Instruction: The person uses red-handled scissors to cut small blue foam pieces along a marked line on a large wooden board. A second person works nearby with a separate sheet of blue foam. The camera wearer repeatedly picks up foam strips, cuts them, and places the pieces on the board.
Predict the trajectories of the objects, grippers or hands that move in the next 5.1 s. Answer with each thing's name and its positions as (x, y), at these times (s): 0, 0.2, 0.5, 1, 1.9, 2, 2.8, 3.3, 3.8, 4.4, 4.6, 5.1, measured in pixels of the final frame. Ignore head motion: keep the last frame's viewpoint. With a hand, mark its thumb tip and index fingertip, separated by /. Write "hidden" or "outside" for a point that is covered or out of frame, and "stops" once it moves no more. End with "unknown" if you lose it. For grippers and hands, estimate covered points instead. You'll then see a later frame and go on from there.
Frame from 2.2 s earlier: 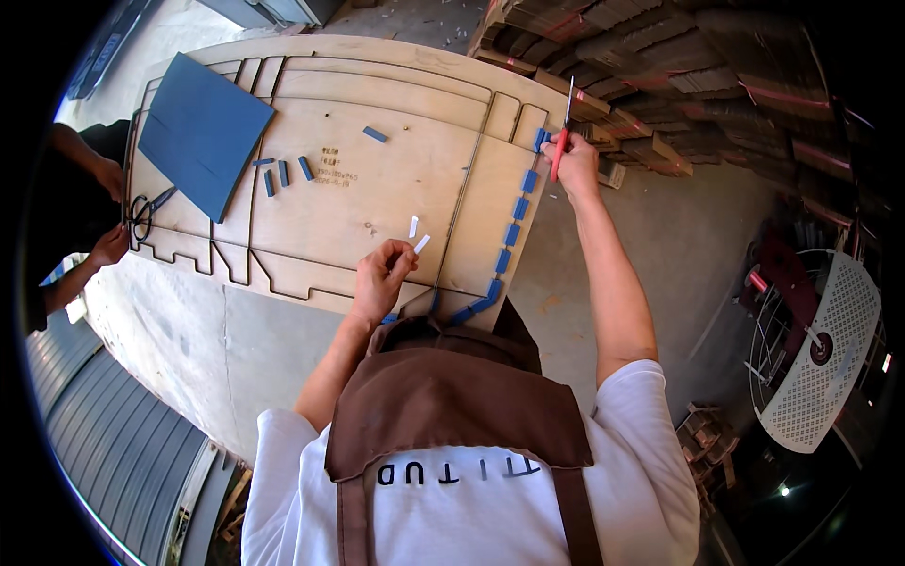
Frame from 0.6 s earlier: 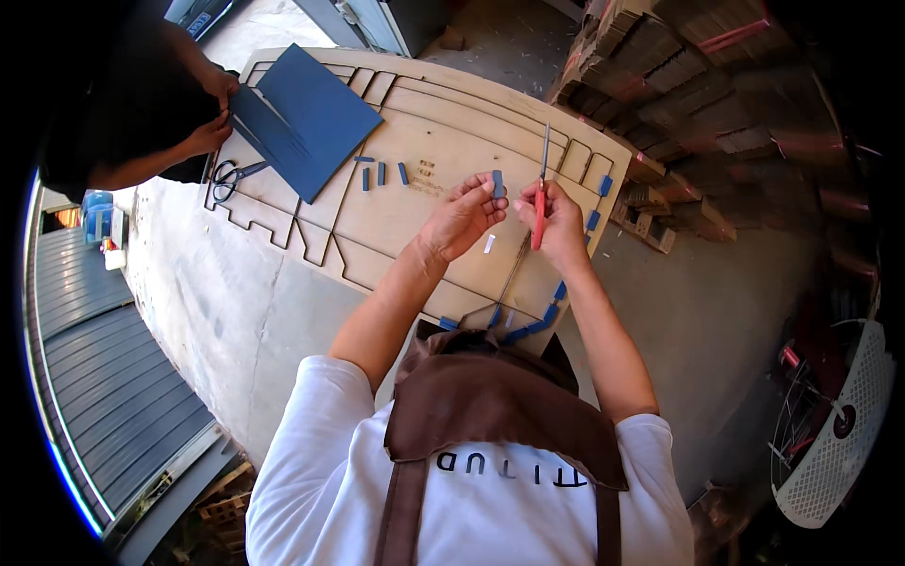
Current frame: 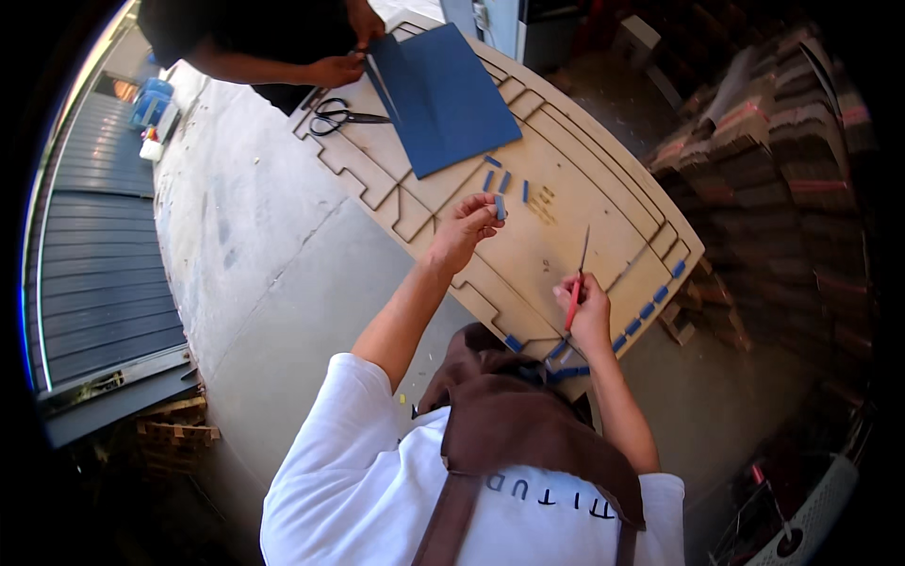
red-handled scissors: (578, 280) (569, 287) (565, 318) (555, 334) (548, 381) (552, 381) (599, 380) (593, 376) (602, 410) (604, 411) (603, 410) (610, 422)
small blue foam piece: (499, 208) (547, 268) (557, 304) (542, 324) (534, 376) (537, 380) (537, 363) (537, 353) (584, 381) (587, 385) (587, 384) (604, 390)
left hand: (496, 209)/(499, 203) (536, 262)/(542, 255) (544, 301)/(550, 294) (534, 319)/(538, 311) (524, 371)/(526, 363) (529, 377)/(530, 369) (521, 343)/(543, 311) (529, 356)/(536, 337) (574, 383)/(581, 373) (579, 388)/(588, 381) (578, 386)/(588, 380) (594, 388)/(601, 385)
right hand: (558, 289)/(567, 282) (552, 291)/(567, 282) (557, 318)/(570, 308) (548, 335)/(560, 325) (543, 381)/(549, 372) (546, 385)/(553, 376) (584, 389)/(592, 384) (579, 384)/(587, 383) (591, 414)/(597, 414) (593, 415)/(597, 420) (593, 415)/(596, 421) (601, 423)/(602, 433)

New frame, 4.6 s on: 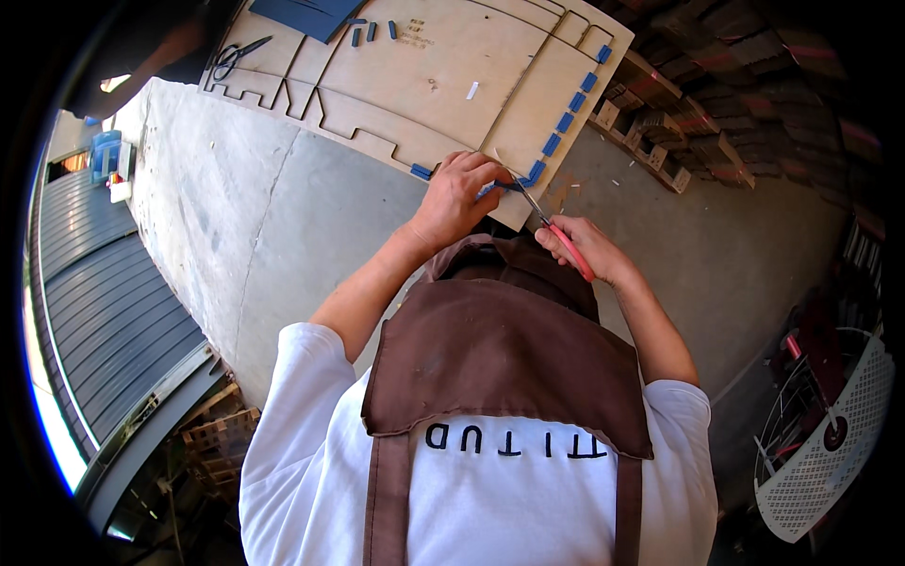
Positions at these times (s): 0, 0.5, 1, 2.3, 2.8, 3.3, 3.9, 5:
red-handled scissors: (553, 228) (567, 242) (595, 248) (445, 134) (429, 129) (452, 131) (476, 143) (430, 145)
small blue foam piece: (502, 184) (531, 189) (578, 196) (396, 123) (384, 134) (402, 145) (415, 157) (392, 137)
left hand: (497, 192)/(505, 180) (523, 194)/(528, 185) (565, 198)/(571, 191) (392, 136)/(392, 124) (382, 143)/(380, 133) (391, 149)/(393, 138) (399, 159)/(402, 149) (388, 142)/(391, 138)
right hand: (535, 231)/(553, 247) (550, 240)/(565, 262) (588, 244)/(585, 270) (403, 141)/(424, 132) (389, 138)/(408, 128) (411, 145)/(428, 142) (435, 151)/(446, 152) (396, 153)/(414, 147)

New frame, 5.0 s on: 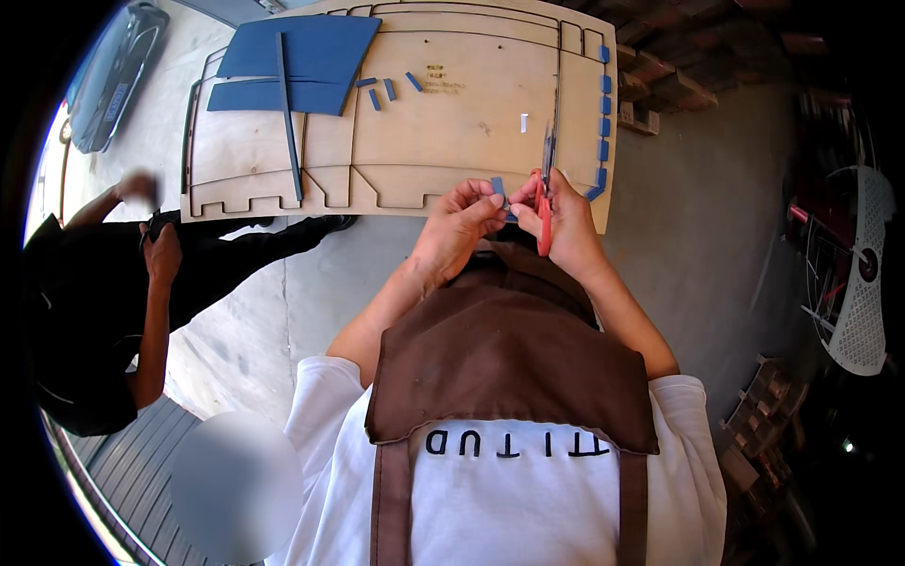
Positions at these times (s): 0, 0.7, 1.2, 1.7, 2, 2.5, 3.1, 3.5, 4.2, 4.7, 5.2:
red-handled scissors: (546, 188) (619, 183) (616, 225) (613, 222) (618, 222) (608, 205) (592, 209) (592, 211) (626, 224) (611, 214) (620, 199)
small blue foam piece: (499, 191) (531, 201) (538, 181) (540, 181) (546, 184) (583, 217) (584, 219) (587, 218) (535, 183) (552, 188) (549, 196)
left hand: (497, 198)/(494, 192) (518, 203)/(521, 198) (527, 189)/(525, 181) (529, 188)/(529, 182) (535, 195)/(537, 186) (556, 233)/(576, 223) (557, 232)/(575, 222) (562, 231)/(576, 219) (525, 190)/(521, 183) (538, 196)/(539, 189) (532, 200)/(533, 197)
right hand: (514, 206)/(529, 194) (595, 198)/(605, 192) (595, 227)/(602, 232) (590, 226)/(600, 230) (600, 224)/(611, 227) (586, 223)/(593, 218) (585, 219)/(590, 207) (588, 217)/(594, 203) (611, 221)/(616, 232) (593, 217)/(601, 224) (602, 203)/(613, 204)

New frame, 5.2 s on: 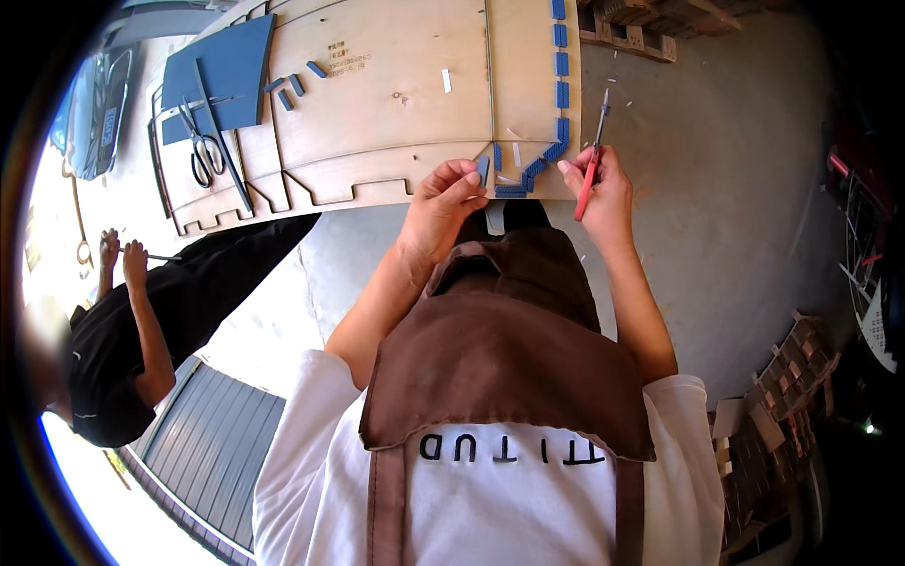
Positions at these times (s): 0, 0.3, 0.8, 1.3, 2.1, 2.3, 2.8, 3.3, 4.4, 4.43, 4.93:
red-handled scissors: (594, 156) (598, 169) (593, 168) (591, 169) (589, 156) (598, 163) (524, 168) (403, 157) (447, 252) (450, 253) (481, 263)
small blue foam piece: (482, 170) (471, 153) (482, 148) stops
small blue foam piece: (284, 99) (284, 99) (284, 99) (284, 99) (284, 99) (283, 96) (312, 138) (340, 203) (380, 222) (386, 223) (428, 243)
left hand: (469, 174)/(472, 169) (464, 162)/(462, 155) (475, 156)/(473, 149) (477, 156)/(477, 150) (374, 118)/(372, 112) (300, 94)/(288, 90) (320, 131)/(324, 118) (361, 201)/(360, 187) (393, 222)/(387, 213) (397, 224)/(391, 215) (436, 239)/(433, 227)
right hand: (569, 164)/(586, 163) (574, 172)/(593, 178) (570, 172)/(589, 177) (569, 173)/(589, 176) (571, 167)/(585, 166) (579, 168)/(595, 172) (490, 171)/(509, 167) (378, 182)/(390, 177) (426, 267)/(463, 257) (428, 269)/(465, 259) (459, 280)/(500, 272)

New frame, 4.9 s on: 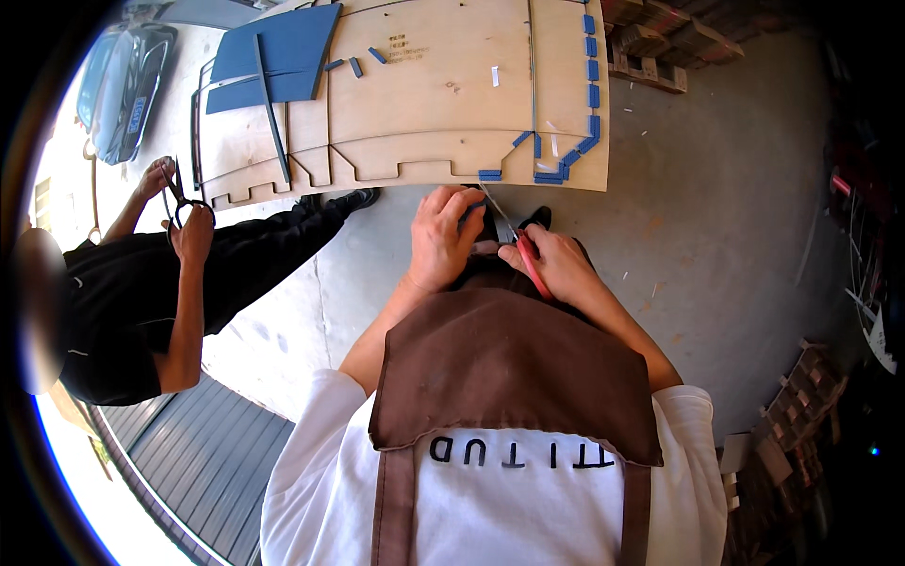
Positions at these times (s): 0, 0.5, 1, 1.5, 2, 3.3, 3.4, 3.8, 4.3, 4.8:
red-handled scissors: (520, 241) (530, 238) (530, 237) (537, 242) (567, 225) (611, 175) (611, 175) (611, 175) (614, 174) (594, 209)
small blue foam piece: (478, 204) (493, 196) (498, 197) (504, 200) (516, 206) (527, 138) (528, 139) (527, 141) (527, 143) (530, 162)
left hand: (480, 211)/(479, 198) (489, 203)/(488, 191) (496, 206)/(494, 193) (502, 210)/(500, 199) (516, 213)/(512, 206) (521, 149)/(518, 143) (523, 148)/(518, 143) (523, 145)/(521, 141) (526, 150)/(519, 144) (529, 168)/(525, 159)
right hand: (500, 254)/(537, 254) (510, 247)/(543, 246) (512, 247)/(545, 245) (517, 249)/(542, 254) (550, 226)/(558, 247) (591, 181)/(611, 180) (592, 181)/(612, 180) (591, 182)/(611, 180) (593, 179)/(613, 179) (573, 213)/(599, 213)

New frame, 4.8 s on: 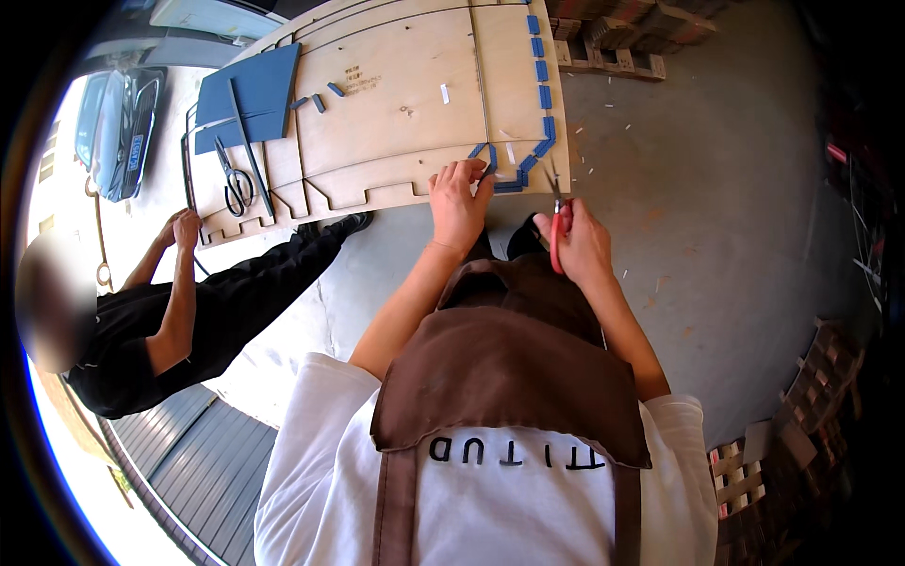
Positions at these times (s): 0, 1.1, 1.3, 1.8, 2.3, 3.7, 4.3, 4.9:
red-handled scissors: (559, 212) (551, 232) (554, 232) (561, 234) (572, 237) (576, 206) (562, 198) (610, 193)
small blue foam piece: (484, 174) (536, 190) (539, 190) (556, 190) (570, 193) (540, 189) (532, 187) (480, 151)
left hand: (488, 179)/(482, 171) (536, 201)/(533, 190) (538, 200)/(537, 190) (553, 201)/(551, 190) (564, 204)/(561, 193) (536, 192)/(534, 189) (528, 193)/(527, 188) (477, 164)/(469, 158)
right hand: (536, 218)/(566, 216) (531, 243)/(560, 240) (529, 241)/(563, 242) (541, 240)/(563, 236) (549, 241)/(565, 247) (552, 215)/(566, 208) (545, 209)/(558, 201) (587, 194)/(604, 198)

